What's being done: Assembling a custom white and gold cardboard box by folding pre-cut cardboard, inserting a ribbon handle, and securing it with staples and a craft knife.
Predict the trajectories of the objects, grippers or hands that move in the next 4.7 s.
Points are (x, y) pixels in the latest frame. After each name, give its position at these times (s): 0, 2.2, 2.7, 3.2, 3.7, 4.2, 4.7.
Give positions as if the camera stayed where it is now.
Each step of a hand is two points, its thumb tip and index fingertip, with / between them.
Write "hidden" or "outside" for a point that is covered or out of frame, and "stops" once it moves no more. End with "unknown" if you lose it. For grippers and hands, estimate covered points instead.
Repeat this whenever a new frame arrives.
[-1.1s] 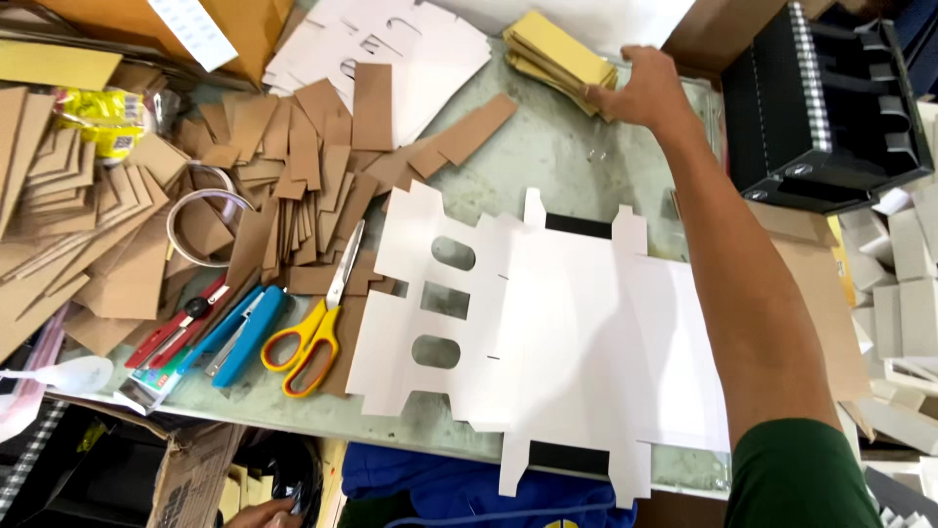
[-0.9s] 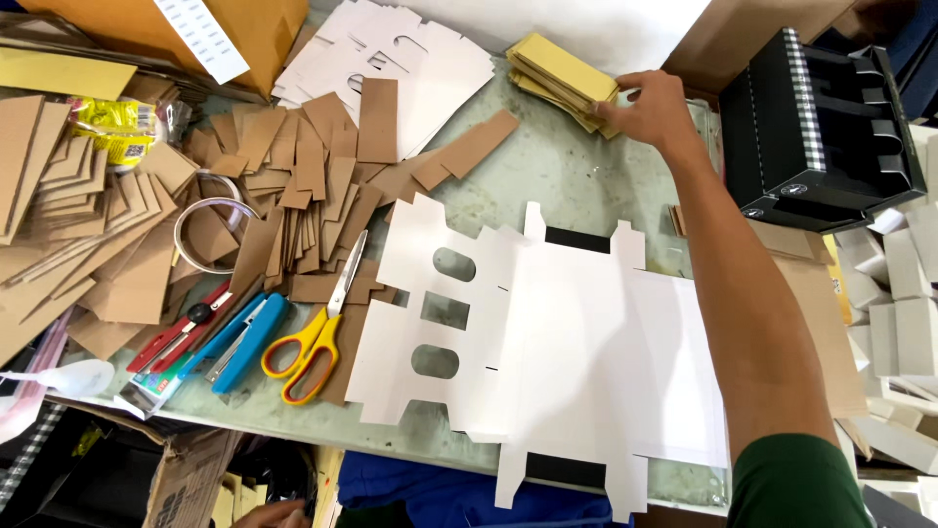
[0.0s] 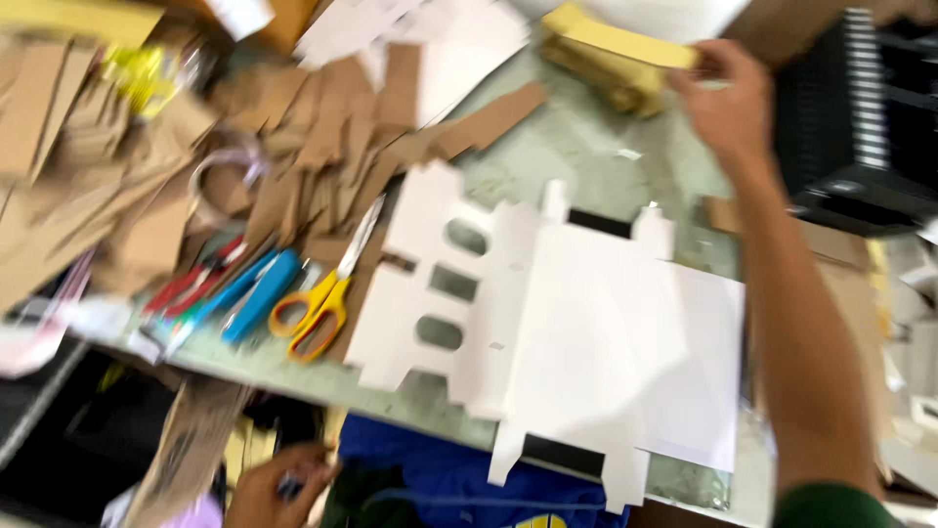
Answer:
black ribbon: hidden hidden hidden outside (545, 318) (802, 374) (672, 371)
short gold card: (627, 44) (633, 327) stops
left hand: (332, 471)/(330, 450) (145, 371)/(133, 376) outside outside (322, 265)/(333, 235) (509, 341)/(513, 302) (406, 356)/(405, 329)

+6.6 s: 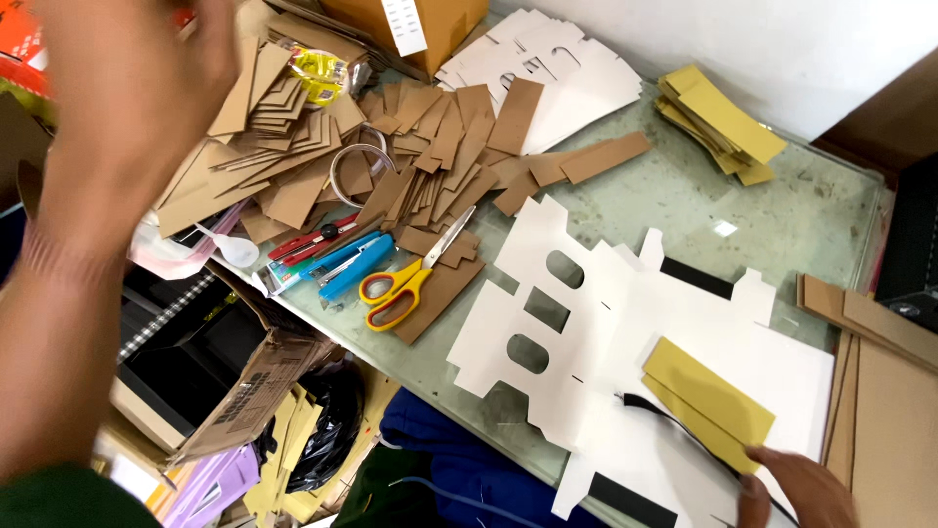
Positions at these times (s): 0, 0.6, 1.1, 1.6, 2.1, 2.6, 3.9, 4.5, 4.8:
long slotted gold strip: hidden (716, 441) (721, 445) (718, 430) (714, 437) (734, 458) (624, 410) stops
right hand: (747, 472)/(745, 445) (655, 431)/(641, 424) (655, 431)/(642, 424) (651, 421)/(634, 397) (615, 438)/(613, 420) outside (670, 452)/(656, 431) (662, 451)/(651, 427) (663, 441)/(651, 420)

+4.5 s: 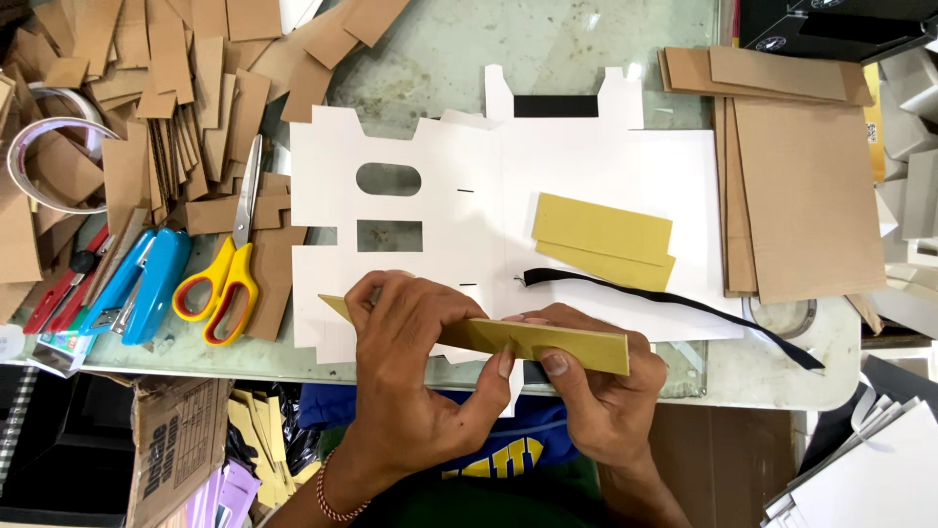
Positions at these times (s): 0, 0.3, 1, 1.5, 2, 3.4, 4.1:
right hand: (550, 349)/(533, 326) (546, 340)/(528, 321) (527, 349)/(521, 319) (523, 345)/(521, 330) (522, 341)/(521, 343) (523, 356)/(510, 337) (514, 357)/(508, 325)

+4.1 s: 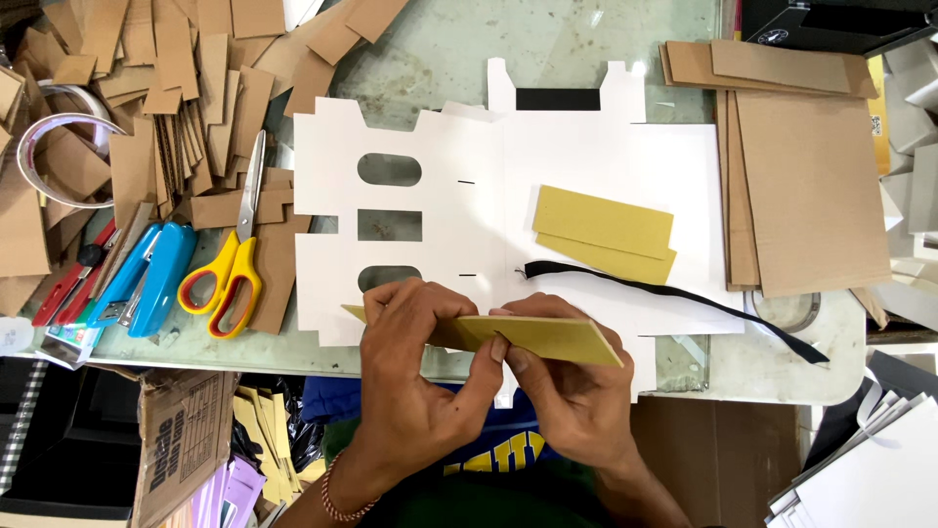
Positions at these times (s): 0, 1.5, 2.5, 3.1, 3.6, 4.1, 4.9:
long slotted gold strip: (491, 331) (434, 303) (465, 242) (469, 220) (471, 220) (471, 220) (487, 213)
black ribbon: (680, 292) (680, 292) (680, 292) (663, 285) (637, 282) (641, 284) (656, 283)
left hand: (496, 339)/(474, 331) (383, 338)/(379, 309) (471, 235)/(446, 183) (467, 222)/(448, 201) (383, 372)/(385, 349) (408, 340)/(415, 324) (439, 315)/(426, 274)
right hand: (512, 347)/(506, 316) (433, 392)/(428, 387) (552, 299)/(544, 279) (542, 276)/(532, 270) (493, 268)/(493, 267) (487, 263)/(489, 265) (496, 267)/(494, 265)

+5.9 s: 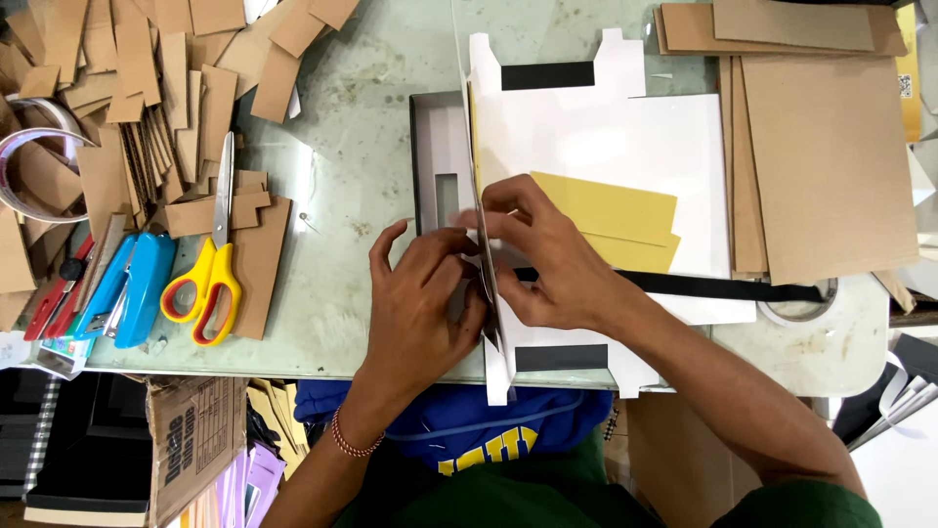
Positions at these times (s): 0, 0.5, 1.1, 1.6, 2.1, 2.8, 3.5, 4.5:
white and black die-cut box blank: (506, 205) (553, 204) (552, 204) (557, 205) (551, 216) (567, 215) (564, 213) (556, 215)
black ribbon: (652, 283) (679, 288) (669, 288) (414, 255) (389, 224) (442, 249) (428, 251) (429, 252)
left hand: (473, 284)/(474, 284) (473, 287)/(470, 288) (477, 285)/(490, 268) (320, 245)/(329, 224) (350, 158)/(323, 115) (438, 130)/(472, 106) (453, 168)/(465, 169) (457, 164)/(461, 172)
right hand: (498, 262)/(459, 219) (522, 241)/(495, 222) (518, 232)/(490, 220) (520, 231)/(490, 225) (516, 228)/(481, 229) (515, 235)/(499, 239) (518, 231)/(497, 224) (520, 227)/(487, 202)

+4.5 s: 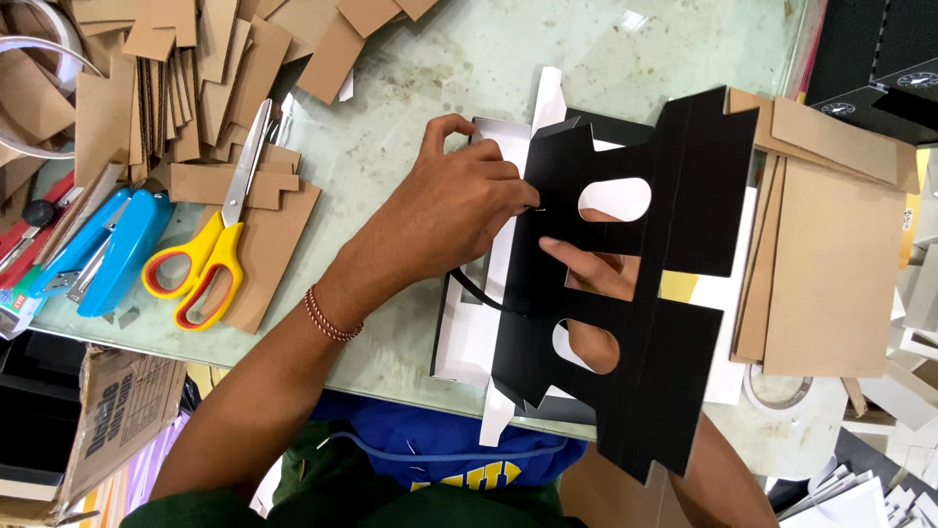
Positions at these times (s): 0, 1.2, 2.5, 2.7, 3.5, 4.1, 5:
white and black die-cut box blank: (601, 276) (594, 261) (570, 270) (581, 266) (580, 278) (542, 274) (551, 294)
black ribbon: (472, 289) (476, 289) (467, 284) (471, 286) (502, 235) (579, 207) (617, 215)
left hand: (518, 204)/(520, 213) (520, 194)/(520, 201) (505, 203)/(518, 206) (519, 213)/(529, 212) (543, 406)/(515, 312) (459, 329)/(447, 320) (585, 206)/(608, 188)
right hand: (567, 282)/(543, 251) (578, 236)/(581, 229) (553, 225)/(555, 204) (552, 217)/(552, 217) (562, 241)/(563, 223) (626, 204)/(634, 215) (632, 211)/(649, 203)

